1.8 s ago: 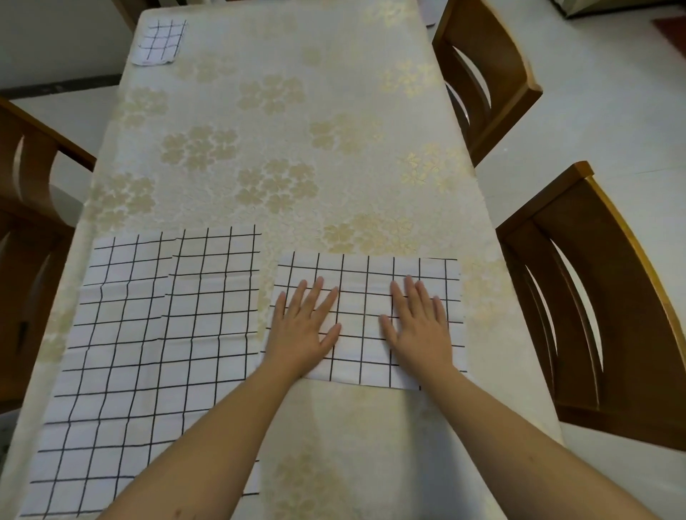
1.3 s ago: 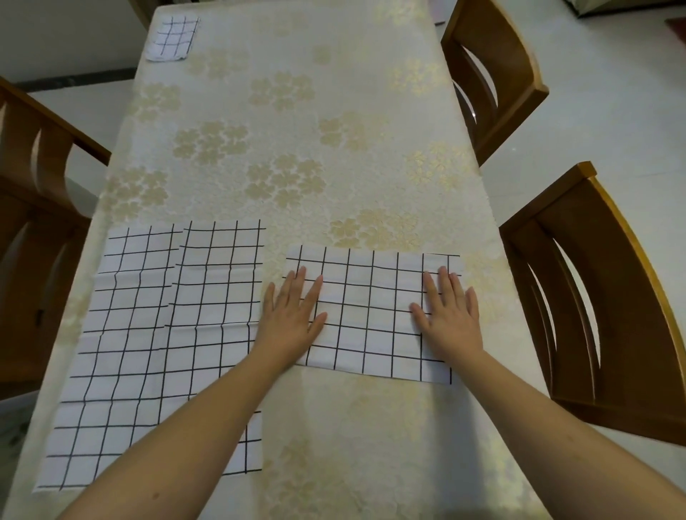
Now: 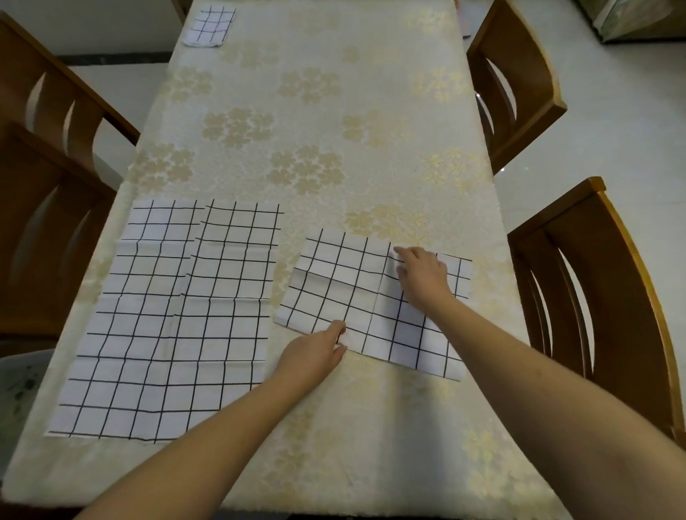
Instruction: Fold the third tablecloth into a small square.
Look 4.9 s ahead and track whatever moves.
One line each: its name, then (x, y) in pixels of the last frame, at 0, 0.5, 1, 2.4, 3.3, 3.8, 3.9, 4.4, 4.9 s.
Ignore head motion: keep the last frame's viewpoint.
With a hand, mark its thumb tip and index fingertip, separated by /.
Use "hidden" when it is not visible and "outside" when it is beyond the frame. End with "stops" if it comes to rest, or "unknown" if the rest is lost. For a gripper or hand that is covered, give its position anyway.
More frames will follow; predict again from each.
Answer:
white grid-patterned cloth: (374, 302) (378, 303) (401, 325) (388, 364) (367, 380) (368, 390) (368, 381) (365, 369) (367, 370)
left hand: (345, 340)/(342, 325) (328, 336)/(331, 321) (335, 310)/(334, 301) (316, 338)/(313, 321) (293, 343)/(292, 345) (310, 327)/(312, 333) (317, 324)/(317, 329) (346, 345)/(350, 318) (341, 351)/(343, 314)
right hand: (402, 265)/(398, 247) (399, 249)/(409, 256) (445, 297)/(451, 291) (456, 350)/(450, 337) (454, 379)/(448, 377) (433, 342)/(431, 343) (427, 337)/(427, 338) (387, 332)/(395, 301) (391, 342)/(404, 313)

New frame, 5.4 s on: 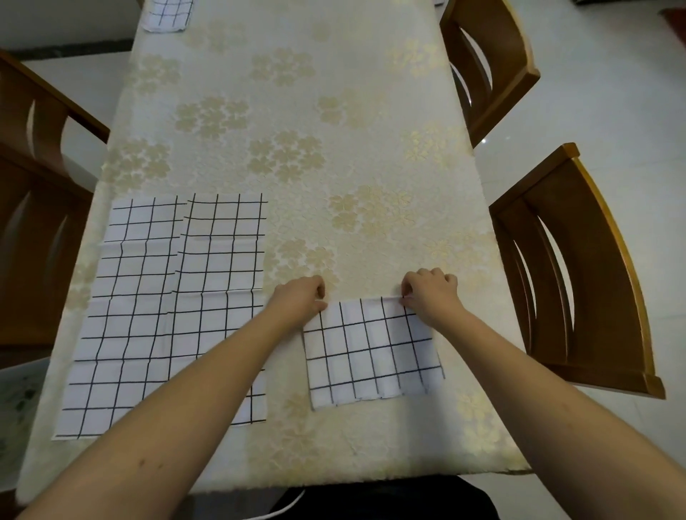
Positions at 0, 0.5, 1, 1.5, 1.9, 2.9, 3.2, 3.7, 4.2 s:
white grid-patterned cloth: (370, 350) (366, 335) (357, 332) (346, 345) (344, 350) (340, 349) (346, 349) (345, 354) (341, 357)
left hand: (324, 302)/(320, 296) (343, 296)/(330, 266) (324, 278)/(323, 277) (288, 318)/(301, 317) (294, 358)/(302, 349) (329, 354)/(327, 320) (324, 350)/(324, 315) (310, 334)/(306, 314) (301, 338)/(306, 335)
right hand: (401, 293)/(405, 289) (353, 269)/(337, 257) (386, 269)/(383, 268) (385, 340)/(379, 336) (385, 391)/(379, 384) (342, 344)/(349, 315) (364, 342)/(369, 314) (367, 329)/(375, 317) (370, 348)/(365, 346)

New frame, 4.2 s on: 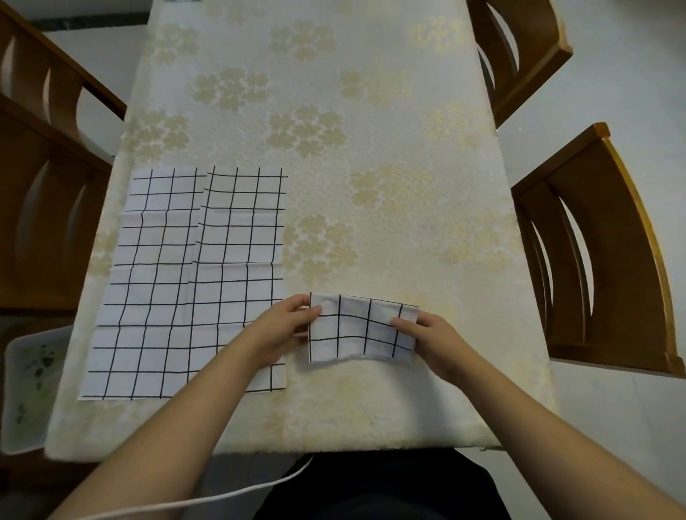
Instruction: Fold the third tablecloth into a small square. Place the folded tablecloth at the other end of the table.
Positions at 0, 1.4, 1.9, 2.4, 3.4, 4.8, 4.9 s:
white grid-patterned cloth: (361, 329) (660, 519) outside outside outside outside outside
left hand: (322, 309)/(327, 307) (577, 442)/(581, 450) outside outside outside outside outside
right hand: (391, 322)/(385, 320) outside outside outside outside outside outside

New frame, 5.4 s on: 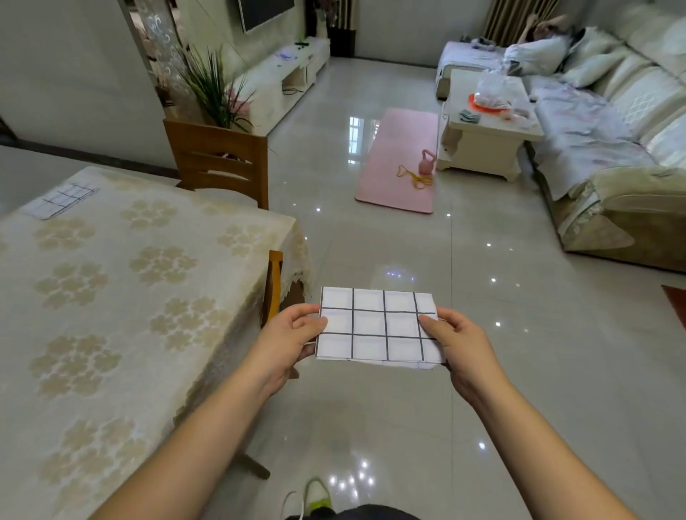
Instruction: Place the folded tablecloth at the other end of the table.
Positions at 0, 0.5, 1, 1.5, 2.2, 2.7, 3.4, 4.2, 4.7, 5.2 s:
white grid-patterned cloth: (379, 327) (384, 241) (385, 196) (349, 156) (340, 108) (313, 87) (247, 61) (186, 30) (124, 16) (69, 24)
left hand: (326, 320)/(325, 309) (341, 241)/(340, 235) (350, 198)/(347, 196) (319, 156)/(316, 152) (316, 110)/(313, 106) (292, 90)/(287, 88) (228, 64)/(225, 63) (171, 32)/(167, 30) (108, 18)/(102, 16) (59, 29)/(53, 29)
right hand: (422, 319)/(419, 310) (419, 230)/(417, 222) (413, 185)/(411, 180) (373, 151)/(370, 145) (357, 105)/(354, 101) (327, 82)/(322, 78) (258, 55)/(253, 51) (195, 26)/(189, 23) (132, 9)/(126, 5) (73, 16)/(64, 12)

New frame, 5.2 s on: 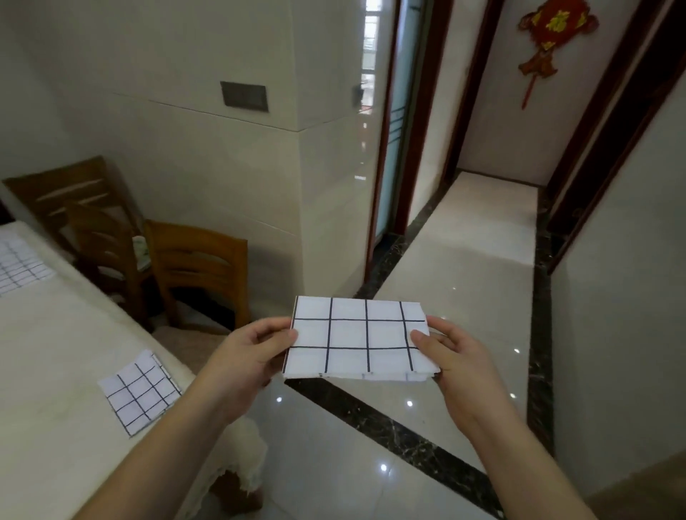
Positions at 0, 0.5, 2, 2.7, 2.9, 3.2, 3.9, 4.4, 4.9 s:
white grid-patterned cloth: (361, 338) (311, 277) (192, 277) (154, 353) (149, 366) (145, 382) (139, 387) (142, 392) (144, 394)
left hand: (296, 331)/(301, 321) (261, 282)/(264, 275) (175, 306)/(173, 304) (158, 384)/(156, 386) (158, 393)/(157, 396) (158, 408)/(156, 409) (150, 408)/(143, 422) (151, 386)/(128, 414) (169, 392)/(137, 437)
right hand: (412, 334)/(417, 315) (347, 265)/(347, 254) (201, 254)/(193, 250) (150, 327)/(141, 329) (141, 343)/(132, 347) (133, 362)/(125, 367) (120, 369)/(112, 371) (140, 386)/(118, 403) (136, 379)/(107, 395)

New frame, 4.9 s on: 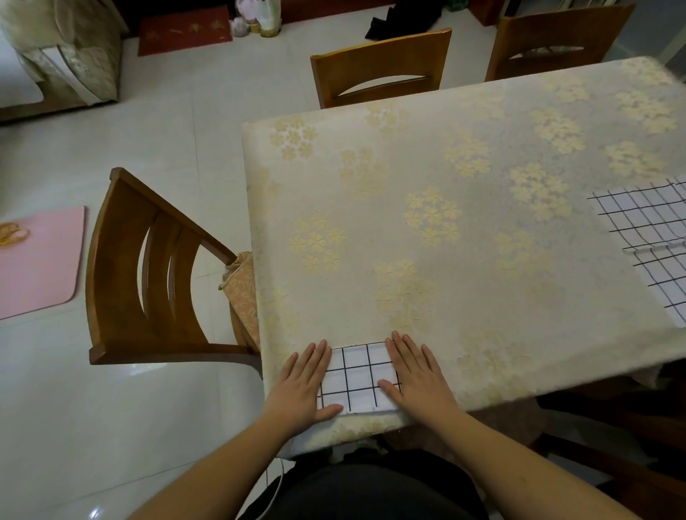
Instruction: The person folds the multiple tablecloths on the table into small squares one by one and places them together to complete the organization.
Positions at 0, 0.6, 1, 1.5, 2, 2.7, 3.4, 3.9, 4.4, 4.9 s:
left hand: (340, 404)/(322, 357) (286, 374)/(282, 359) (205, 418)/(183, 374) outside outside outside outside outside outside/(17, 53) outside/(94, 13)
right hand: (381, 378)/(393, 344) (358, 341)/(356, 318) (264, 379)/(271, 347) (15, 515)/(45, 461) outside outside outside outside (21, 55)/(49, 61) (88, 10)/(114, 22)

